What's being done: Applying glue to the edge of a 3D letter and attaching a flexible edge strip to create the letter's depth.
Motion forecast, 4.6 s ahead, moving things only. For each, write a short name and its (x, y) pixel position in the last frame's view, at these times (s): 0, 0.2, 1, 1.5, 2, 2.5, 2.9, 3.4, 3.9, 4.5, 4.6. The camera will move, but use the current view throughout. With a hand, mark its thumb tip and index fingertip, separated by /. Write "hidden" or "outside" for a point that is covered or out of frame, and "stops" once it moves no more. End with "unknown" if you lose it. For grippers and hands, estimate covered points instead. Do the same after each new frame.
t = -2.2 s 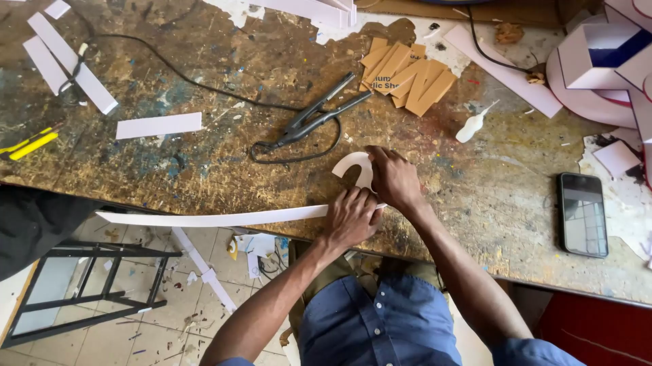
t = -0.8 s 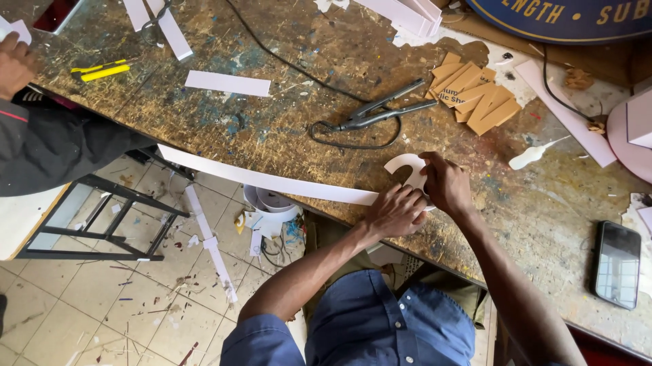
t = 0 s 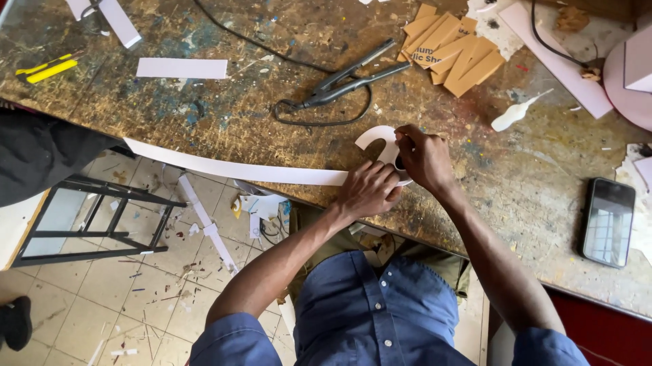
white S-shaped letter: (389, 148) (391, 151) (393, 153) (390, 161) (389, 159) (393, 157) (390, 164) stops
long white flexible edge strip: (260, 173) (259, 172) (265, 174) (251, 178) (257, 149) (266, 131) (264, 131) (265, 142) (267, 146) stops
left hand: (398, 186)/(389, 186) (397, 186)/(389, 186) (393, 188)/(393, 180) (352, 181)/(366, 181) (351, 179)/(370, 178) (356, 179)/(384, 170) (369, 190)/(383, 180) (379, 188)/(388, 183) stops
right hand: (400, 140)/(394, 135) (408, 146)/(404, 132) (418, 177)/(414, 180) (416, 180)/(413, 184) (416, 179)/(416, 183) (416, 179)/(416, 183) (423, 180)/(419, 181) (429, 174)/(420, 174) (436, 173)/(427, 165) (431, 178)/(426, 178) (431, 178)/(427, 177)

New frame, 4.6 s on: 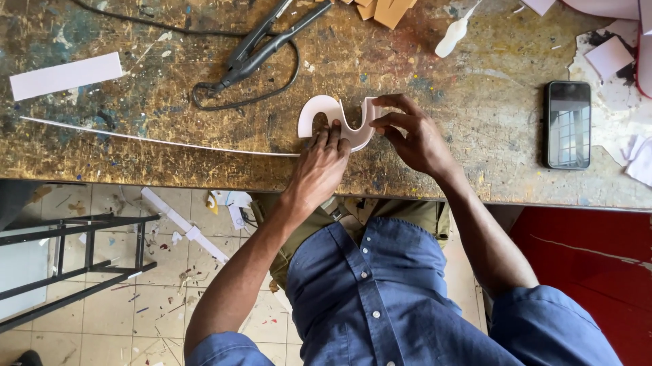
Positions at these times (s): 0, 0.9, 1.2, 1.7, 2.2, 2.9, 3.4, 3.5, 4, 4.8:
long white flexible edge strip: (188, 145) (188, 146) (189, 146) (181, 148) (183, 144) (211, 141) (220, 139) stops
small white glue bottle: (452, 37) (452, 37) (452, 37) (452, 37) (428, 41) (428, 67) (377, 95) (377, 93) (373, 105) (382, 96)
left hand: (333, 156)/(340, 148) (335, 156)/(342, 149) (337, 155)/(341, 150) (335, 154)/(342, 138) (340, 160)/(342, 142) (347, 156)/(341, 144) stops
right hand: (379, 129)/(375, 129) (376, 129)/(371, 126) (376, 128)/(371, 126) (434, 80)/(444, 57) (412, 39)/(430, 23) (418, 87)/(424, 65) (360, 105)/(372, 101) (359, 104)/(370, 99) (357, 121)/(366, 105) (361, 110)/(380, 96)

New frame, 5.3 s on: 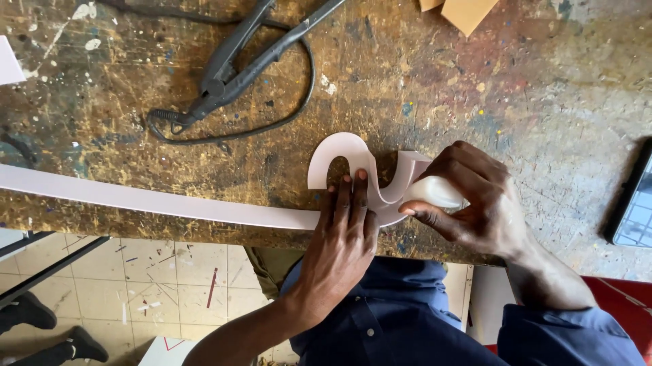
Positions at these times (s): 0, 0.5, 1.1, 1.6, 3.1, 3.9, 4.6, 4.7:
white S-shaped letter: (367, 178) (369, 181) (368, 176) (370, 161) (368, 180) (374, 182) (372, 199) (374, 202)
long white flexible edge strip: (178, 205) (149, 210) (171, 205) (179, 182) (167, 250) (172, 227) (182, 259) (183, 259)
small white glue bottle: (435, 193) (444, 192) (521, 176) (540, 153) (547, 97) stops
left hand: (371, 225)/(365, 205) (369, 227)/(369, 199) (361, 213)/(366, 194) (358, 196)/(375, 176) (307, 199)/(339, 181) (315, 201)/(351, 180) (309, 220)/(350, 203) (291, 228)/(333, 208)
right hand: (401, 208)/(418, 185) (404, 196)/(456, 183) (494, 186)/(520, 163) (507, 163)/(530, 131) (409, 201)/(407, 170) (418, 208)/(413, 175) (415, 218)/(403, 190) (416, 218)/(404, 190)

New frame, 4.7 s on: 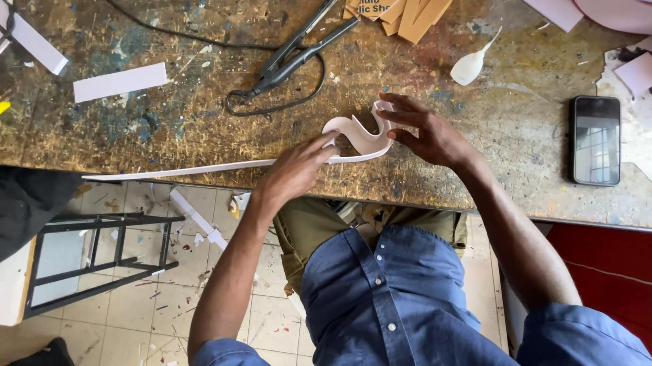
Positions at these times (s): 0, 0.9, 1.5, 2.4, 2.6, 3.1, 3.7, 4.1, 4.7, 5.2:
white S-shaped letter: (361, 136) (361, 137) (357, 146) stops
long white flexible edge strip: (234, 166) (249, 111) (244, 119) (245, 113) (247, 113) (246, 112) (243, 110) stops
left hand: (306, 170)/(336, 155) (337, 146)/(347, 127) (338, 163)/(342, 145) (354, 164)/(354, 163) (355, 162)/(353, 162) (355, 162)/(349, 163) (355, 164)/(351, 163) (355, 164)/(348, 165) (353, 160)/(346, 166) (362, 162)/(349, 162)

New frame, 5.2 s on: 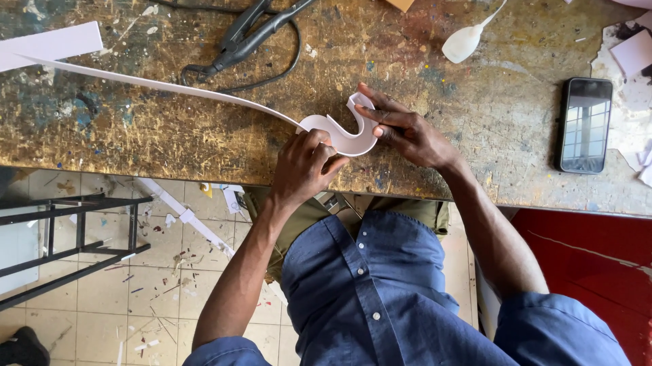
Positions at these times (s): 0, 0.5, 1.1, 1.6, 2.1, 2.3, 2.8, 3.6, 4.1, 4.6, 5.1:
long white flexible edge strip: (199, 93) (195, 93) (194, 94) (194, 93) (199, 84) (203, 82) (207, 82) (197, 83) (197, 90) (193, 90) (191, 86)
left hand: (346, 153)/(331, 154) (344, 151)/(331, 157) (349, 154)/(330, 160) (352, 157)/(331, 158) (348, 157)/(331, 152) (348, 157)/(332, 153) (346, 156)/(332, 153) (329, 157)/(331, 156) (340, 149)/(333, 137) (316, 141)/(313, 141) (327, 142)/(325, 142)
right hand: (373, 133)/(354, 109) (373, 132)/(354, 109) (381, 130)/(369, 94) (402, 155)/(398, 127) (402, 162)/(401, 131) (395, 169)/(390, 141) (383, 175)/(375, 154) (366, 140)/(370, 100) (368, 138)/(366, 88) (364, 137)/(367, 85) (362, 136)/(355, 90)

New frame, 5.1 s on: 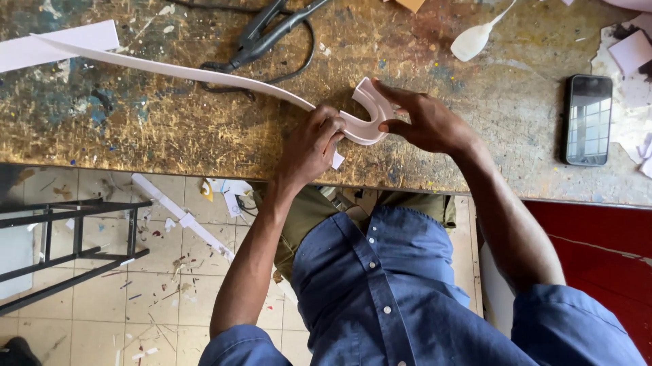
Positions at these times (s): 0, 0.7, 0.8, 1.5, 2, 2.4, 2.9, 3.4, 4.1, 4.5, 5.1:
long white flexible edge strip: (214, 77) (218, 79) (216, 77) (215, 78) (215, 76) (209, 77) (221, 71) (230, 67) (256, 61) (229, 66) (255, 68)
small white glue bottle: (472, 42) (472, 42) (472, 42) (472, 42) (472, 42) (472, 42) (472, 42) (472, 42) (472, 42) (472, 42) (458, 42)
left hand: (344, 134)/(343, 133) (343, 136)/(339, 134) (343, 136)/(338, 134) (345, 139)/(338, 138) (343, 140)/(341, 141) (349, 142)/(338, 143) stops
right hand: (381, 127)/(373, 82) (380, 132)/(379, 133) (381, 137)/(380, 139) (380, 137)/(380, 142) (379, 137)/(377, 140) (379, 138)/(377, 140) (378, 136)/(373, 130) (423, 71)/(388, 65) (436, 116)/(415, 94) (440, 127)/(430, 106) (446, 42)/(456, 27)

